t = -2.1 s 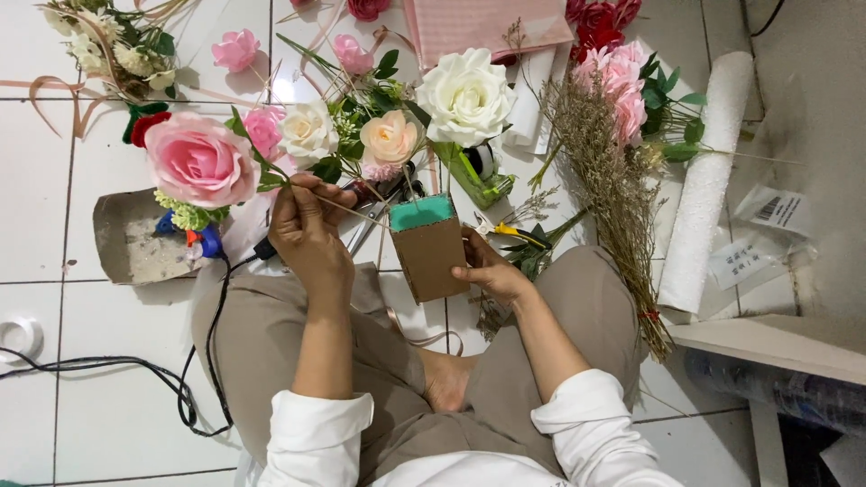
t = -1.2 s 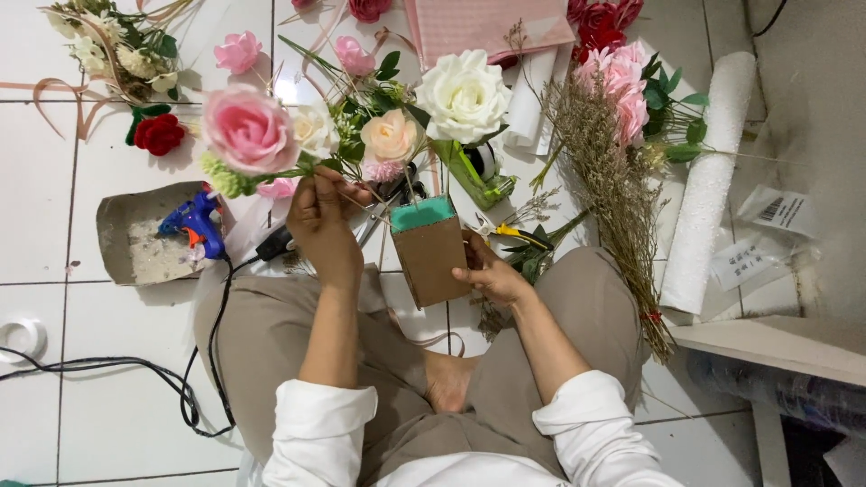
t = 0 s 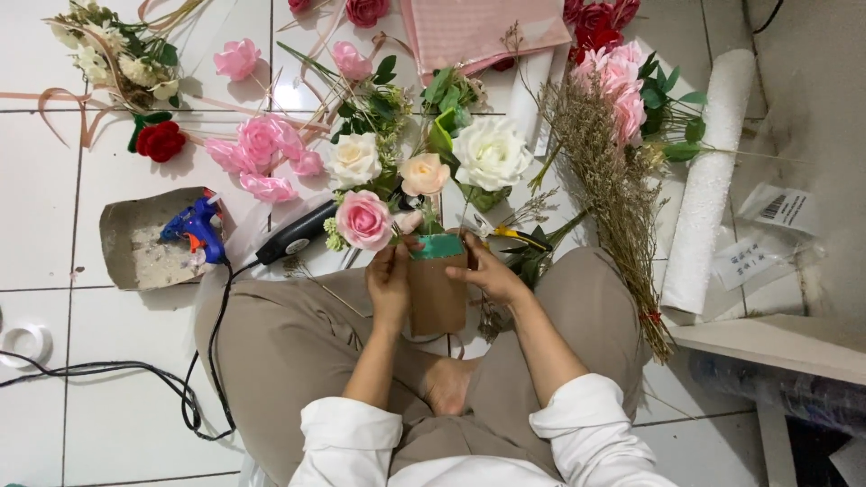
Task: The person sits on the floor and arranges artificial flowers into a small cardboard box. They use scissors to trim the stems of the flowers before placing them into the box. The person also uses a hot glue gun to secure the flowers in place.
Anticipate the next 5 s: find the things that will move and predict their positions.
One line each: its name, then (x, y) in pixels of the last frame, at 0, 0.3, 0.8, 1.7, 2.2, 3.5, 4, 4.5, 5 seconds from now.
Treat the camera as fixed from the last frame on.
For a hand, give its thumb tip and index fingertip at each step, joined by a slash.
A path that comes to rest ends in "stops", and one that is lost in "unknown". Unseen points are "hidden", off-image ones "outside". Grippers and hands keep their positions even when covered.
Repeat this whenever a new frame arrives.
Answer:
pink rose with leafy stem: (363, 222) (368, 233) (375, 222) (273, 164) (282, 184) (362, 234) (369, 234) stops
left hand: (401, 243)/(417, 246) (404, 241)/(414, 247) (405, 243)/(414, 252) (329, 205)/(336, 211) (341, 218)/(348, 217) (395, 256)/(403, 258) (389, 257)/(382, 253) (390, 260)/(367, 236) (378, 248)/(361, 230)

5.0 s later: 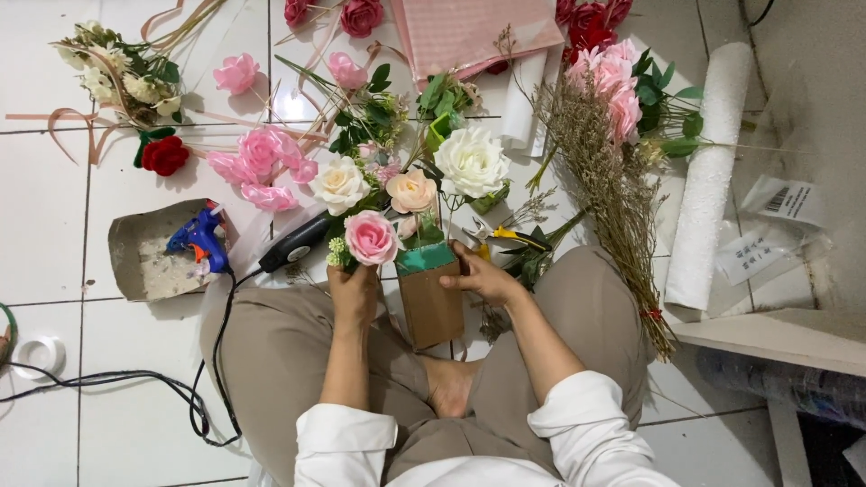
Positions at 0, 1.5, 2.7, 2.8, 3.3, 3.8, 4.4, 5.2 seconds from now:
cardboard box with green floral foam: (430, 295) (388, 278) (436, 293) (437, 294) (440, 294) stops
pink rose with leafy stem: (369, 239) (292, 234) (364, 236) (366, 236) (370, 236) (370, 236) (376, 231) (382, 227)
small peach rosebud with leafy stem: (410, 229) (434, 205) (571, 142) (570, 147) (517, 171) (515, 188) (521, 196) (521, 196)
left hand: (377, 253)/(360, 236) (381, 250)/(340, 237) (438, 279)/(398, 247) (438, 278)/(400, 247) (437, 278)/(402, 247) (438, 279)/(407, 249) (439, 278)/(406, 249) (444, 276)/(415, 247)
right hand: (441, 283)/(451, 244) (460, 275)/(458, 274) (495, 216)/(496, 216) (493, 217)/(495, 214) (465, 243)/(471, 244) (456, 253)/(465, 254) (469, 246)/(473, 252) (506, 243)/(499, 232)

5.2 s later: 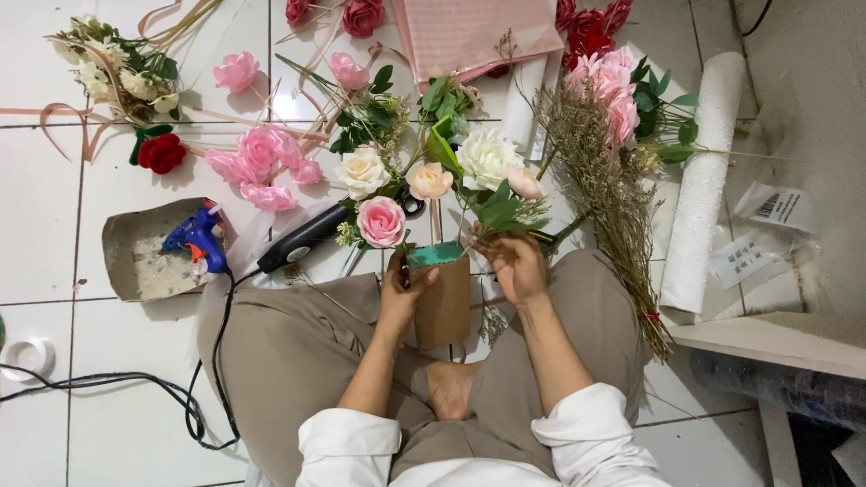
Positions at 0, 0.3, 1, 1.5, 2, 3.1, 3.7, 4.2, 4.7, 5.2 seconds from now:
pink rose with leafy stem: (380, 223) (384, 223) (384, 222) (390, 223) stops
small peach rosebud with leafy stem: (520, 193) (525, 200) (532, 204) (536, 205) (540, 213) stops
right hand: (504, 241)/(497, 230) (505, 235)/(511, 229) (471, 243)/(473, 231) (518, 242)/(522, 213) (506, 253)/(500, 238) (495, 230)/(495, 224) (526, 223)/(533, 237) (520, 225)/(528, 219) (517, 245)/(525, 246) (514, 235)/(521, 232)

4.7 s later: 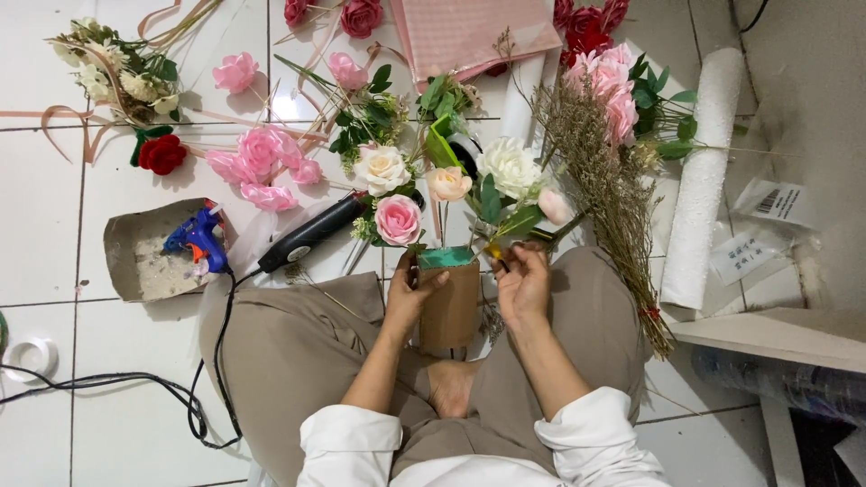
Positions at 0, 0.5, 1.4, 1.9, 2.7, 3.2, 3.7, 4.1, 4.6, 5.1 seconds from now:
small peach rosebud with leafy stem: (545, 210) (546, 212) (546, 210) (550, 215) (537, 214) (536, 214) (536, 214) (538, 220) (540, 234) (547, 242)
right hand: (517, 245)/(525, 246) (514, 235)/(521, 232) (502, 236)/(509, 244) (510, 241)/(484, 242) (508, 237)/(472, 251) (497, 245)/(476, 250) (492, 246)/(474, 239) (492, 244)/(501, 238) (491, 257)/(494, 266) (515, 243)/(514, 240)

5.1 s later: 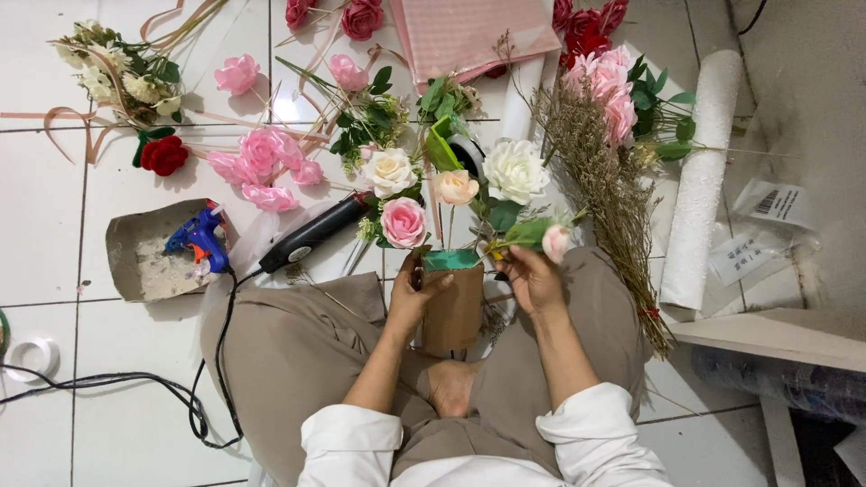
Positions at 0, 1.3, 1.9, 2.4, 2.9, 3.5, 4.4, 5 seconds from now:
small peach rosebud with leafy stem: (548, 242) (526, 236) (542, 220) (538, 217) (527, 239) (541, 226) (537, 224) (552, 220)
right hand: (516, 243)/(515, 239) (504, 246)/(516, 239) (517, 244)/(525, 245) (501, 244)/(506, 245) (503, 246)/(508, 252) (502, 239)/(508, 246) (515, 233)/(520, 222) (499, 238)/(514, 225)

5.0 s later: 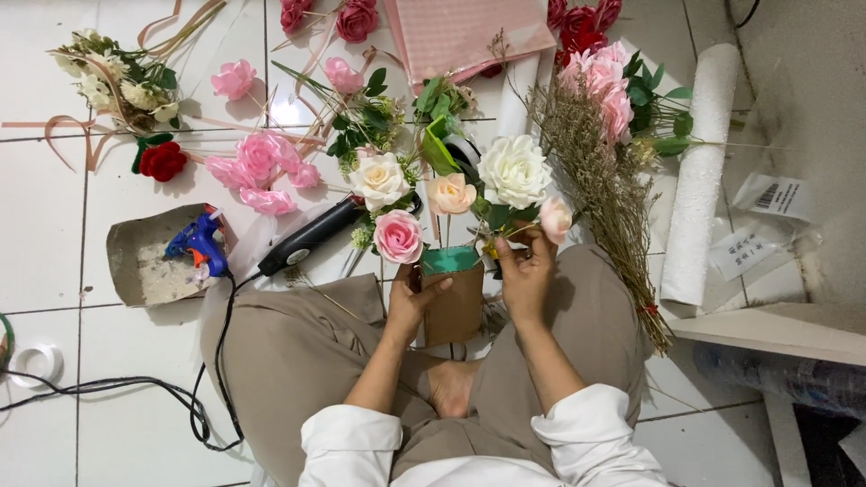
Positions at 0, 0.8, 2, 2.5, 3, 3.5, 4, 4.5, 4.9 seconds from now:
small peach rosebud with leafy stem: (548, 221) (549, 220) (537, 221) (537, 219) (541, 220) (539, 225) (539, 218) (527, 229) (532, 224)
right hand: (495, 240)/(510, 226) (485, 248)/(489, 262) (469, 256)/(480, 269) (522, 249)/(527, 256) (521, 242)/(524, 237) (522, 257)/(526, 246) (532, 236)/(526, 230) (520, 244)/(524, 234) (513, 256)/(509, 250)

